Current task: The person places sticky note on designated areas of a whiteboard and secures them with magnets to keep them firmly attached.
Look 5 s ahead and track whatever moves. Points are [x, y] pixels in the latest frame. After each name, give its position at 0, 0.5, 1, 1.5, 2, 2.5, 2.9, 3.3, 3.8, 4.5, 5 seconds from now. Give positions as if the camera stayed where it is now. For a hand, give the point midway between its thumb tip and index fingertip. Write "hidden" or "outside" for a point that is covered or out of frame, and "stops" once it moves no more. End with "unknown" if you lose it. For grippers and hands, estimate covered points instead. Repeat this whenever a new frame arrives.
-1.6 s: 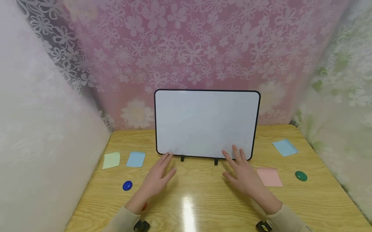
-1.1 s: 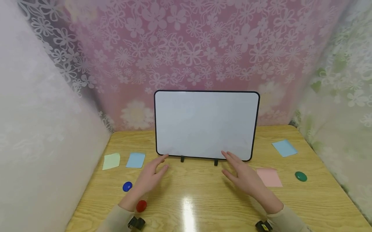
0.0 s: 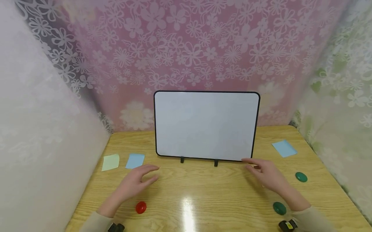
left hand: [163, 173] [159, 178] [158, 183] [157, 186] [156, 192] [156, 197] [157, 202] [157, 204] [155, 206] [153, 207] [151, 209]
right hand: [247, 162] [265, 155] [289, 150] [298, 150] [296, 150] [297, 152] [297, 153] [298, 154] [297, 153] stops

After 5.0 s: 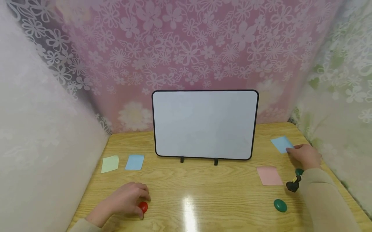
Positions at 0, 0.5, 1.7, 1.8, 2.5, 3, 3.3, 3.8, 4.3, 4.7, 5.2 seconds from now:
light blue sticky note: [282, 144] [283, 145] [283, 146] [283, 146] [284, 144] [283, 140] [282, 138] [281, 139] [281, 139] [277, 138] [266, 138]
red round magnet: [143, 207] [142, 206] [143, 204] [143, 204] [146, 200] [148, 197] [148, 195] [150, 192] [152, 190] [155, 187] [163, 182]
left hand: [152, 210] [150, 209] [150, 206] [150, 206] [152, 202] [154, 199] [154, 198] [157, 194] [159, 191] [161, 188] [168, 183]
right hand: [294, 149] [295, 150] [298, 150] [298, 149] [299, 144] [296, 141] [294, 138] [294, 137] [293, 139] [289, 139] [279, 137]

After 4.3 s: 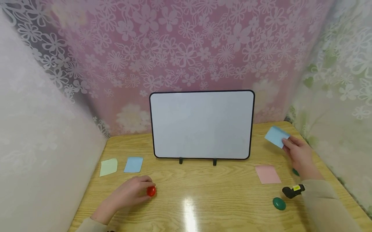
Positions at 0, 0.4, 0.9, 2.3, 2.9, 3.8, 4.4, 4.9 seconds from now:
light blue sticky note: [277, 137] [274, 137] [263, 137] [233, 128] [232, 120] [230, 116] stops
red round magnet: [151, 191] [154, 188] [162, 183] [190, 157] [202, 138] [218, 115] [227, 112] [231, 109]
left hand: [158, 192] [160, 189] [167, 184] [196, 159] [208, 140] [222, 118] [231, 112] [234, 110]
right hand: [289, 138] [285, 137] [276, 136] [245, 124] [244, 116] [242, 112] stops

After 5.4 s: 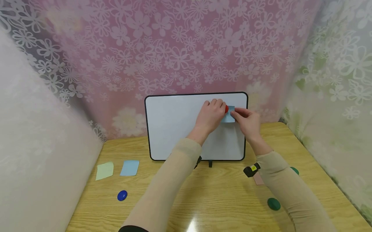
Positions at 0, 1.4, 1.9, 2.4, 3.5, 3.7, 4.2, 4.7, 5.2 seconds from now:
left hand: [226, 107] [225, 106] [226, 106] [226, 106] [223, 119] [222, 121] [220, 124] [216, 134] [202, 148]
right hand: [236, 110] [237, 110] [237, 110] [238, 110] [235, 115] [234, 117] [231, 120] [232, 125] [235, 138]

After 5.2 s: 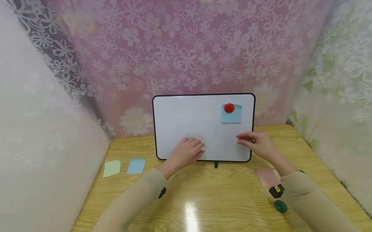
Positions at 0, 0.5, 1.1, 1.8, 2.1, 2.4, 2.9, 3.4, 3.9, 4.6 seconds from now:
left hand: [208, 148] [183, 160] [163, 172] [145, 179] [141, 181] [140, 184] [140, 188] [139, 191] [138, 193] [136, 193]
right hand: [241, 139] [243, 152] [252, 159] [270, 162] [275, 166] [276, 168] stops

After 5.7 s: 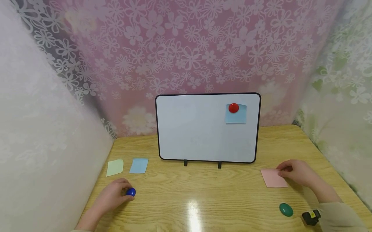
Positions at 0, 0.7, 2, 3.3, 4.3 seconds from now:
blue round magnet: [131, 193] [133, 188] [134, 189] [137, 184] [137, 185]
pink sticky note: [274, 178] [273, 177] [268, 173] [264, 168] [263, 168]
left hand: [139, 194] [140, 190] [141, 190] [144, 186] [145, 186]
right hand: [281, 171] [280, 169] [276, 165] [275, 162] [274, 161]

